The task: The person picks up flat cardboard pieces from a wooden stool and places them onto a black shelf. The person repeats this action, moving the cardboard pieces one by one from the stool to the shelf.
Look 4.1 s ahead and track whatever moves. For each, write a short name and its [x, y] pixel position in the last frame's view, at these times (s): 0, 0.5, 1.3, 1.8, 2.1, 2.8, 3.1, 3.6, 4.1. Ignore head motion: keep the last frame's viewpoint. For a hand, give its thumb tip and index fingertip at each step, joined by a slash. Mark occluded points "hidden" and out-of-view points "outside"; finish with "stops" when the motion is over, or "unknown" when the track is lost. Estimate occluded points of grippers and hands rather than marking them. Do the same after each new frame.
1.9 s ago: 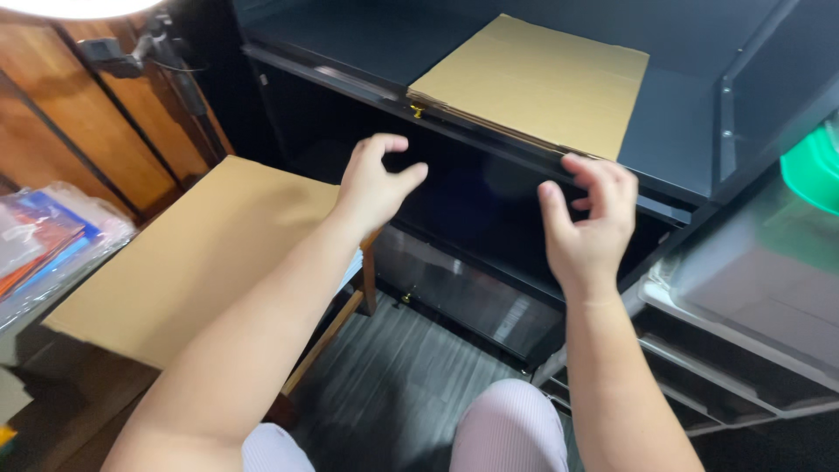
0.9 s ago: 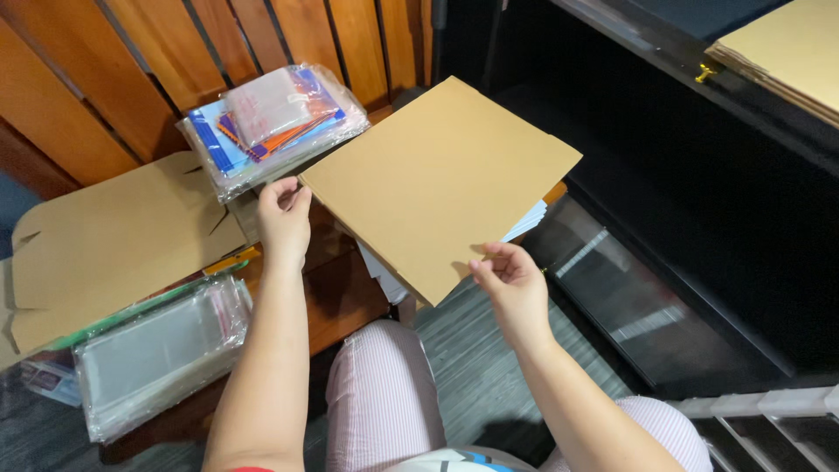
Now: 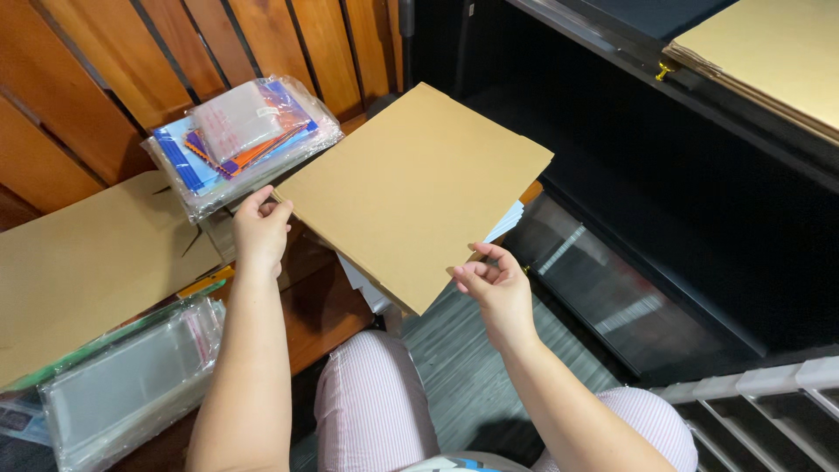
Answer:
flat brown cardboard sheet: [416, 190] [416, 189] [418, 188] [436, 182] [447, 184] [443, 180] stops
left hand: [289, 202]/[269, 190] [294, 208]/[270, 196] [301, 213]/[282, 207] [328, 244]/[320, 246] [351, 258]/[342, 261] [370, 250]/[344, 228] stops
right hand: [454, 267]/[475, 246] [459, 266]/[487, 242] [473, 266]/[499, 238] [530, 237]/[538, 220] [545, 226]/[553, 221] [523, 244]/[543, 209] [519, 245]/[540, 212] stops

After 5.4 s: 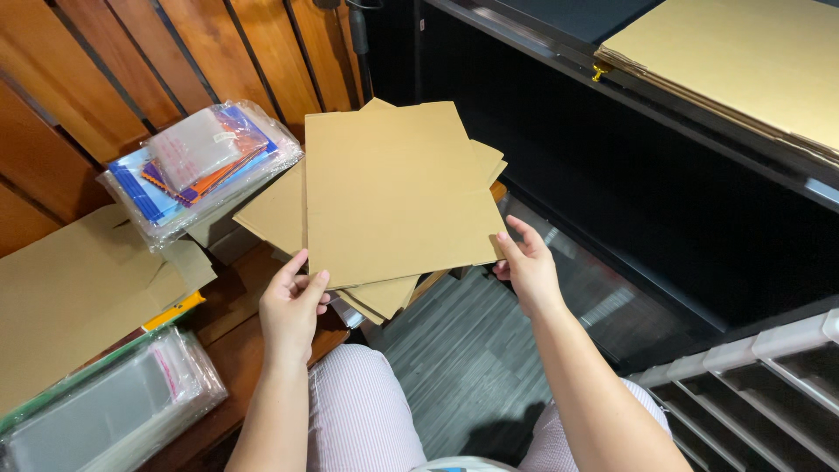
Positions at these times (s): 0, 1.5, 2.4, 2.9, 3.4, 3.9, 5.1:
flat brown cardboard sheet: [397, 189] [446, 128] [742, 83] [770, 64] [783, 45] [780, 44] [723, 70]
left hand: [326, 274]/[304, 253] [352, 259]/[311, 210] [601, 135]/[556, 75] [630, 99]/[588, 55] [648, 73]/[619, 41] [657, 70]/[628, 40] [330, 241]/[308, 225]
right hand: [499, 233]/[509, 219] [596, 206]/[598, 177] outside outside outside outside [492, 259]/[491, 252]

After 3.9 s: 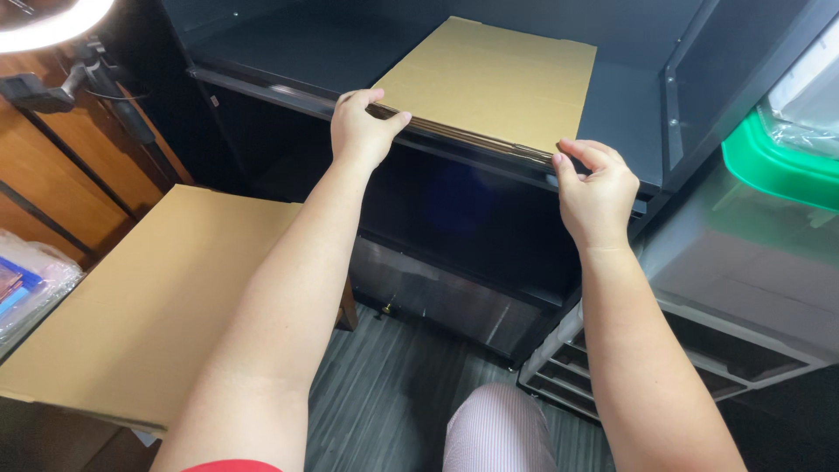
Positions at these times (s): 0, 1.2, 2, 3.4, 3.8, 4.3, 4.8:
flat brown cardboard sheet: [492, 81] [440, 111] stops
flat brown cardboard sheet: [164, 299] [164, 299] [172, 305] [167, 307] [175, 298] [185, 293] [183, 293]
left hand: [407, 117]/[379, 95] [105, 378]/[67, 369] [32, 372]/outside [52, 407]/[13, 402] [96, 435]/[53, 415] [134, 444]/[87, 418] [107, 419]/[80, 407]
right hand: [559, 158]/[563, 140] [320, 325]/[320, 318] [251, 384]/[256, 352] [285, 349]/[291, 322] [307, 325]/[313, 299] [321, 305]/[328, 281] [328, 313]/[338, 290]

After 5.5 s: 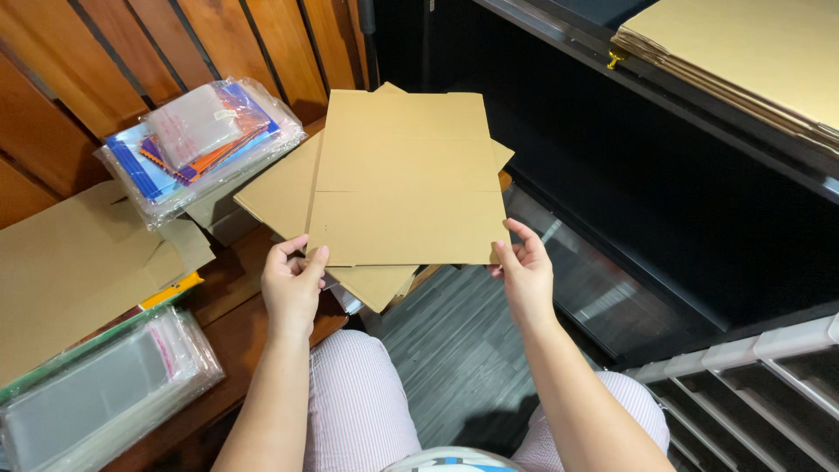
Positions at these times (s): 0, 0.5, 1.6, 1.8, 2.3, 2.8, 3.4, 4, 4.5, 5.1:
flat brown cardboard sheet: [408, 174] [407, 174] [407, 172] [408, 172] [407, 173] [410, 172] [455, 113] [661, 42] [764, 64] [789, 49]
left hand: [325, 250]/[308, 240] [325, 251]/[308, 241] [325, 251]/[309, 240] [325, 251]/[308, 241] [325, 252]/[308, 242] [321, 251]/[302, 233] [340, 233]/[308, 196] [504, 117]/[467, 78] [624, 84]/[581, 31] [653, 64]/[621, 25]
right hand: [498, 241]/[509, 222] [500, 245]/[505, 224] [500, 245]/[506, 224] [499, 246]/[505, 224] [496, 244]/[505, 221] [502, 235]/[512, 210] [586, 201]/[597, 166] [795, 167]/[812, 140] outside outside

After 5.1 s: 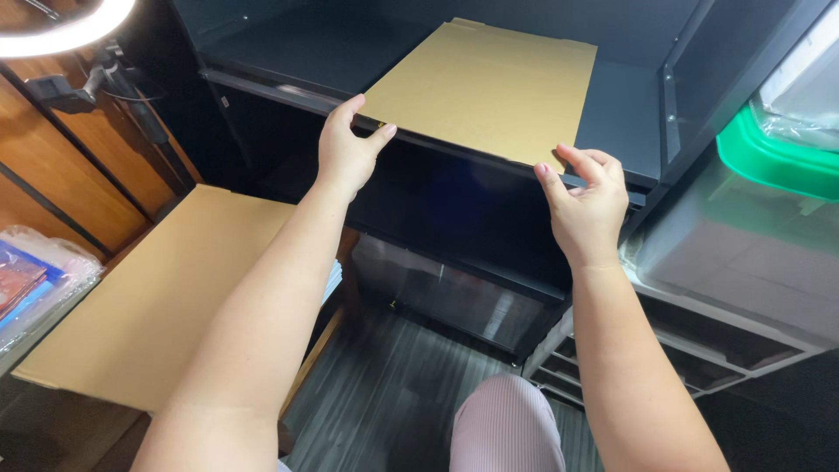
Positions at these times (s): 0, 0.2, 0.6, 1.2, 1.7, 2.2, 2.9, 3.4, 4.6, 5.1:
flat brown cardboard sheet: [488, 92] [489, 85] [496, 81] [496, 82] [458, 89] stops
flat brown cardboard sheet: [164, 288] [164, 288] [164, 288] [164, 288] [164, 288] [164, 288] [188, 305] [188, 305] [179, 303] [179, 298]
left hand: [392, 126]/[358, 100] [401, 116]/[375, 95] [410, 112]/[388, 91] [408, 110]/[390, 90] [352, 241]/[330, 201] [54, 388]/[24, 389] [57, 365]/[10, 370] [61, 366]/[16, 368] [71, 416]/[43, 421] [96, 420]/[75, 427]
right hand: [540, 166]/[562, 145] [542, 156]/[561, 138] [549, 148]/[562, 135] [551, 146]/[563, 133] [439, 223]/[442, 210] [291, 360]/[290, 347] [245, 378]/[246, 355] [245, 380]/[251, 353] [297, 328]/[307, 299] [310, 302]/[317, 289]

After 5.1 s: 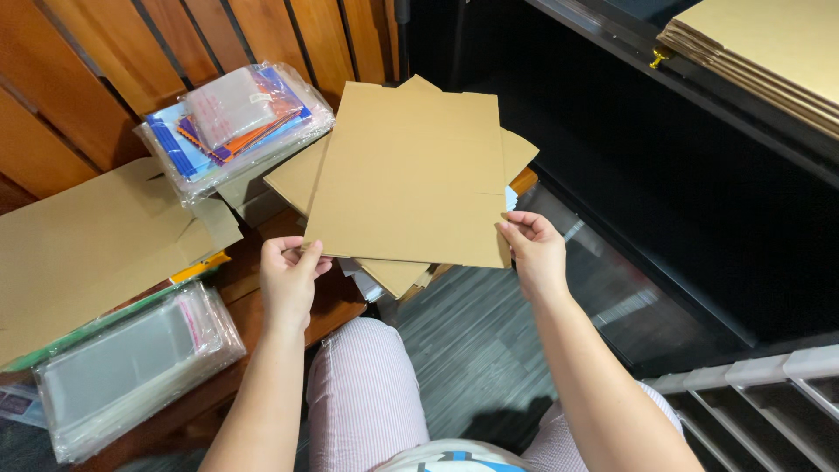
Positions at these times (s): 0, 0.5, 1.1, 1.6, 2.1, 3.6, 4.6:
flat brown cardboard sheet: [413, 172] [412, 172] [415, 168] [417, 167] [417, 167] [469, 121] outside
left hand: [317, 243]/[300, 241] [338, 227]/[308, 205] [342, 229]/[314, 208] [341, 230]/[313, 209] [341, 230]/[313, 208] [363, 230]/[325, 183] [637, 74]/[589, 40]
right hand: [501, 222]/[509, 213] [490, 235]/[513, 207] [492, 234]/[495, 211] [493, 236]/[494, 212] [491, 240]/[494, 215] [577, 200]/[581, 177] outside

